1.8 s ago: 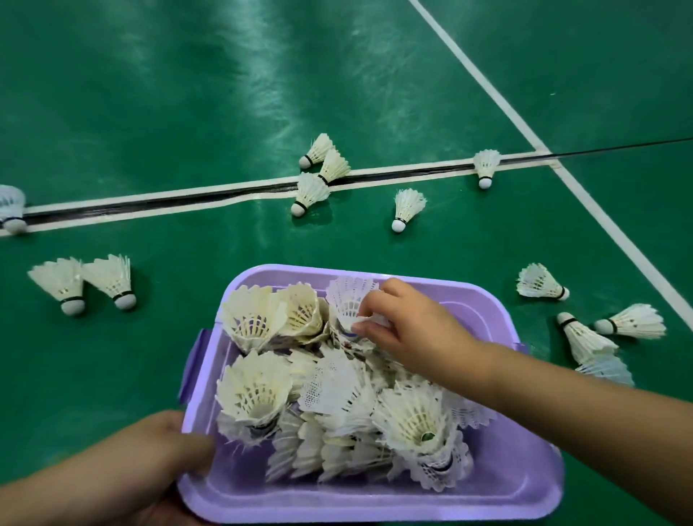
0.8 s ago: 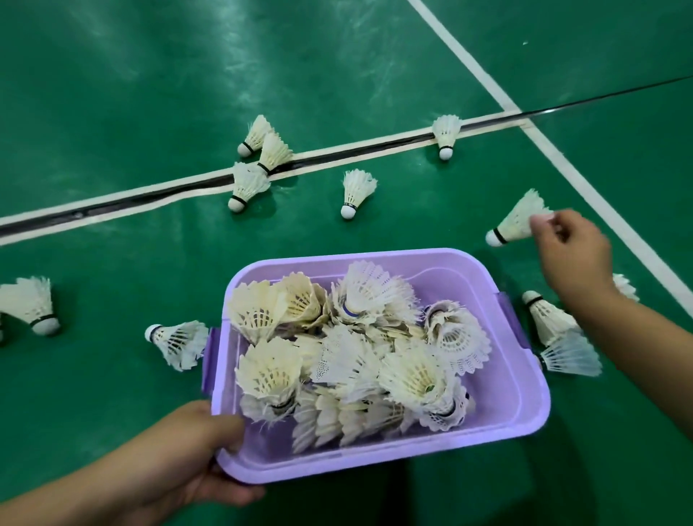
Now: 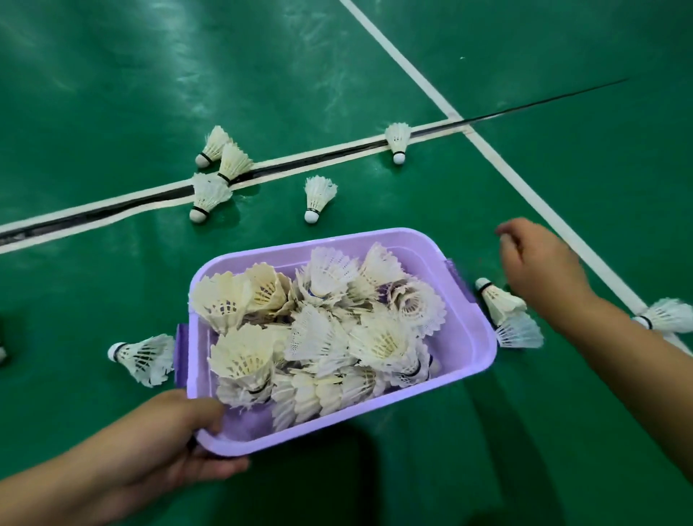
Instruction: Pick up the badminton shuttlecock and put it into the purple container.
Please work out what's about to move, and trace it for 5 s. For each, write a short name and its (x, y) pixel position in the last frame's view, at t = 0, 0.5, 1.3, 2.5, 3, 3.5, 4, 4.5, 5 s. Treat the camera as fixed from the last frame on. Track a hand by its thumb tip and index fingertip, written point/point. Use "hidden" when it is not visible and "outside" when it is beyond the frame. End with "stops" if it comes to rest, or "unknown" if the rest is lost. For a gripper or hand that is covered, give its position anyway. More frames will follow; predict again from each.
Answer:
purple plastic container: (334, 336) (348, 331) (359, 326) (357, 311) (361, 318) (421, 276) (435, 285) (443, 286) (499, 295)
white shuttlecock with blue band: (328, 273) (344, 273) (347, 274) (351, 260) (355, 260) (429, 209) (443, 226) (456, 226) (505, 239)
white feather shuttlecock: (378, 269) (391, 268) (389, 268) (393, 256) (397, 258) (480, 215) (488, 227) (504, 228) (553, 239)
pale blue plastic shuttlecock: (518, 333) (516, 331) (310, 407) (320, 381) (308, 398) (354, 325) (389, 334) (395, 335) (467, 342)
cream feather shuttlecock: (499, 302) (499, 302) (499, 302) (381, 348) (343, 365) (386, 321) (416, 325) (414, 327) (475, 333)
white feather shuttlecock: (543, 277) (543, 277) (543, 277) (543, 277) (543, 277) (537, 273) (587, 243) (449, 316) (492, 331)
white feather shuttlecock: (665, 317) (665, 317) (665, 317) (665, 317) (665, 317) (665, 317) (665, 317) (665, 317) (646, 316)
left hand: (230, 437)/(255, 422) (250, 427)/(254, 425) (278, 423)/(296, 420) (285, 402)/(297, 405) (284, 406)/(290, 415) (312, 344)/(336, 351) (356, 350)/(366, 354) (363, 350)/(376, 350) (432, 357)/(445, 357)
right hand: (502, 235)/(496, 234) (510, 319)/(535, 288) (315, 377)/(317, 354) (377, 330)/(406, 331) (327, 338)/(368, 334) (530, 276)/(547, 261) (600, 228)/(615, 227) (439, 316)/(436, 268) (630, 306)/(662, 295)

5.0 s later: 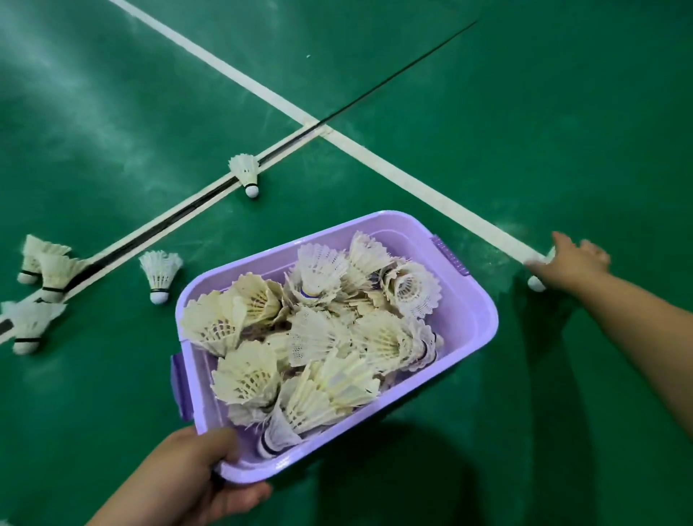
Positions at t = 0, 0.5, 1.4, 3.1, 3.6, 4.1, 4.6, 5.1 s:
purple plastic container: (330, 342) (292, 332) outside hidden outside outside outside hidden
white shuttlecock with blue band: (318, 272) (284, 263) outside hidden outside outside outside hidden
white feather shuttlecock: (365, 256) (332, 247) outside hidden outside outside outside hidden
pale blue plastic shuttlecock: (278, 433) (229, 426) outside hidden hidden hidden hidden hidden
cream feather shuttlecock: (304, 405) (259, 397) hidden hidden outside hidden hidden hidden
white feather shuttlecock: (341, 383) (300, 375) hidden hidden outside outside outside hidden
white feather shuttlecock: (542, 272) (430, 249) outside hidden hidden hidden hidden hidden
left hand: (248, 463)/(258, 461) (200, 453)/(208, 457) unknown
right hand: (525, 267)/(555, 242) (425, 261)/(419, 217) outside unknown

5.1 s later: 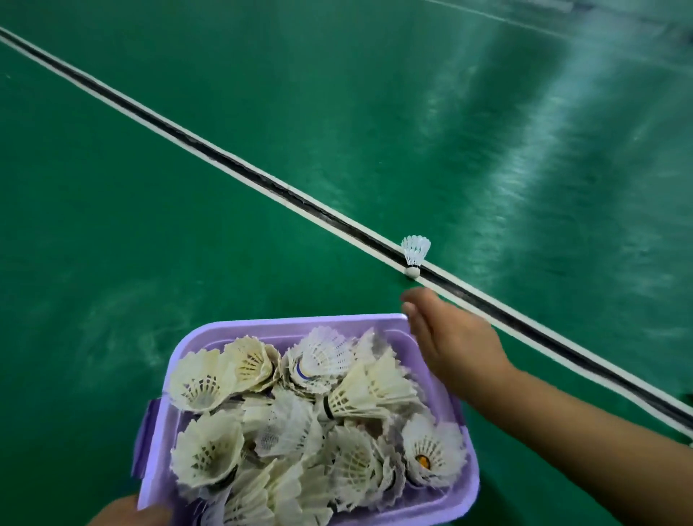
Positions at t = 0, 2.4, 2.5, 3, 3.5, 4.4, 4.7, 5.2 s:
pale blue plastic shuttlecock: hidden hidden hidden outside (632, 522) outside outside (645, 520)
pale blue plastic shuttlecock: (415, 254) hidden hidden (571, 437) (561, 437) (578, 450) (576, 447) (572, 441)
white feather shuttlecock: hidden hidden hidden (616, 395) (671, 407) (685, 408) (677, 410) (673, 412)
cream feather shuttlecock: outside outside outside outside outside (688, 388) (591, 401) (598, 393)

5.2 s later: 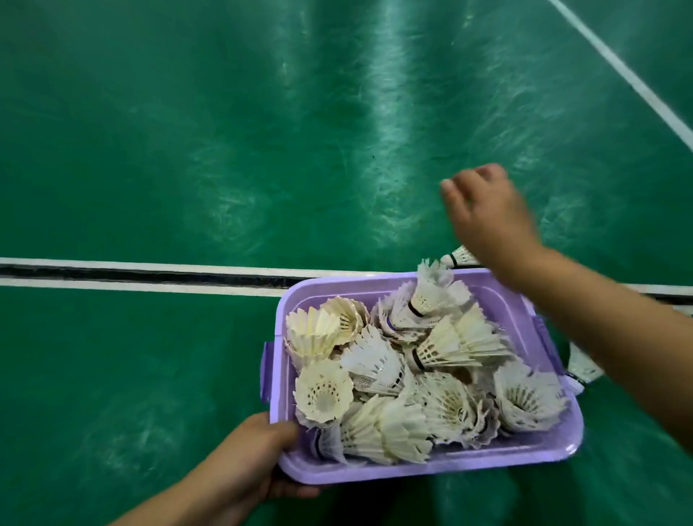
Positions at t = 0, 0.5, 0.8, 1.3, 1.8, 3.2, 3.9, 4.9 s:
purple plastic container: (420, 377) (435, 368) (433, 377) (429, 370) (376, 372) (508, 336) (515, 337) hidden
white shuttlecock with blue band: (403, 310) (406, 309) (400, 309) (389, 307) (378, 306) (521, 276) (514, 276) hidden
pale blue plastic shuttlecock: (327, 442) (336, 435) (335, 436) (338, 437) (295, 440) (456, 391) (448, 395) hidden
white feather shuttlecock: (530, 397) (532, 389) (533, 389) (509, 389) (487, 389) hidden hidden hidden
cream feather shuttlecock: (439, 347) (440, 344) (441, 344) (424, 343) (408, 342) hidden hidden hidden
cream feather shuttlecock: (476, 335) (480, 331) (471, 330) (456, 328) (442, 326) hidden hidden hidden
white feather shuttlecock: (434, 290) (437, 286) (439, 282) (443, 274) (406, 285) (549, 255) (547, 259) hidden
cream feather shuttlecock: (311, 331) (315, 332) (315, 330) (316, 329) (278, 324) (419, 280) (415, 288) hidden
cream feather shuttlecock: (460, 257) (468, 229) (376, 260) (362, 338) (325, 340) (465, 293) (461, 301) hidden
white feather shuttlecock: (581, 369) (581, 369) (581, 369) (581, 369) (581, 369) (538, 335) (533, 342) hidden
left hand: (304, 449)/(327, 438) (307, 441)/(332, 433) (304, 442)/(324, 433) (309, 442)/(331, 439) (257, 444)/(272, 446) (429, 384)/(446, 391) (418, 398)/(430, 389) unknown
right hand: (445, 178)/(448, 185) (474, 211)/(476, 215) (389, 267)/(376, 241) (367, 323)/(342, 331) (531, 255)/(545, 240) (686, 276)/outside outside unknown

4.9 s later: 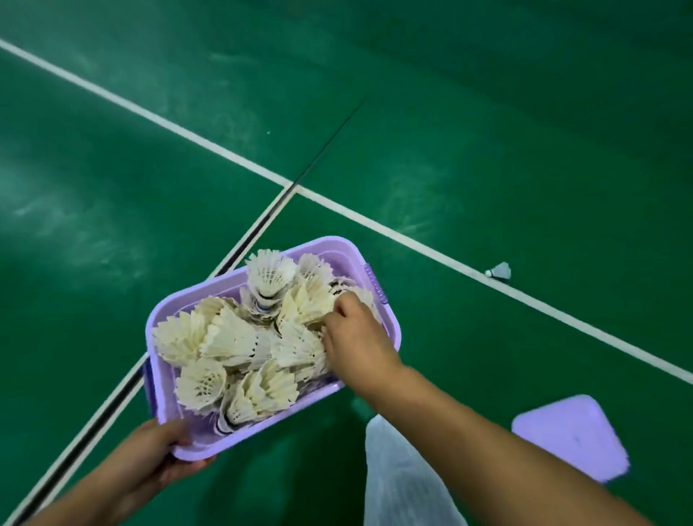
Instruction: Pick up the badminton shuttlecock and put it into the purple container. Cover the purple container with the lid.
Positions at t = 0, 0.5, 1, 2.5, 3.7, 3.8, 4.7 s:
purple plastic container: (271, 345) (499, 370) (470, 258) (574, 232) (548, 353) (539, 357) (578, 469)
purple lid with handle: (574, 436) (574, 436) (574, 436) (574, 436) (563, 454) (566, 454) (600, 472)
white feather shuttlecock: (269, 275) (518, 296) (475, 218) (598, 207) (572, 335) (565, 344) hidden
cream feather shuttlecock: (179, 336) (429, 334) (429, 235) (534, 198) (530, 320) (527, 322) hidden
cream feather shuttlecock: (228, 335) (468, 347) (451, 247) (552, 216) (533, 336) (528, 340) hidden
white feather shuttlecock: (357, 303) (667, 373) (538, 250) (646, 248) (589, 396) (576, 404) hidden
pale blue plastic shuttlecock: (499, 271) (499, 271) (499, 271) (613, 244) (512, 360) (505, 365) hidden
left hand: (193, 443)/(212, 423) (439, 454)/(450, 439) (456, 288)/(448, 293) (527, 243)/(527, 243) (497, 353)/(505, 355) (494, 351)/(504, 351) (574, 388)/(568, 393)
right hand: (335, 331)/(331, 325) (633, 405)/(627, 384) (586, 244)/(583, 243) (631, 242)/(614, 244) (558, 493)/(564, 508) (565, 498)/(563, 502) (590, 507)/(589, 485)

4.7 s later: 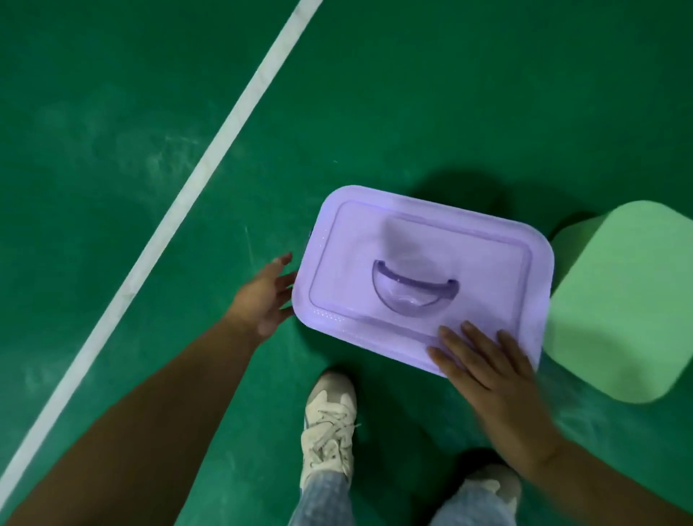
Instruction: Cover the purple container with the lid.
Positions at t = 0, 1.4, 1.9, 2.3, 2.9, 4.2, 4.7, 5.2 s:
purple plastic container: (417, 293) (377, 306) (378, 304) (384, 302) stops
purple lid with handle: (422, 280) (368, 310) (375, 299) (380, 295) (378, 297) (384, 294) (382, 292) (378, 291)
left hand: (286, 258)/(300, 256) (290, 289)/(279, 270) (296, 281)/(280, 263) (302, 281)/(286, 270) (305, 281)/(277, 265) (339, 291)/(275, 250) (336, 290)/(272, 248) (333, 288)/(278, 264)
right hand: (468, 360)/(435, 336) (463, 367)/(462, 376) (478, 326)/(472, 325) (508, 292)/(470, 302) (498, 293)/(489, 312) (472, 283)/(471, 302) (481, 294)/(479, 300) (473, 313)/(478, 312)

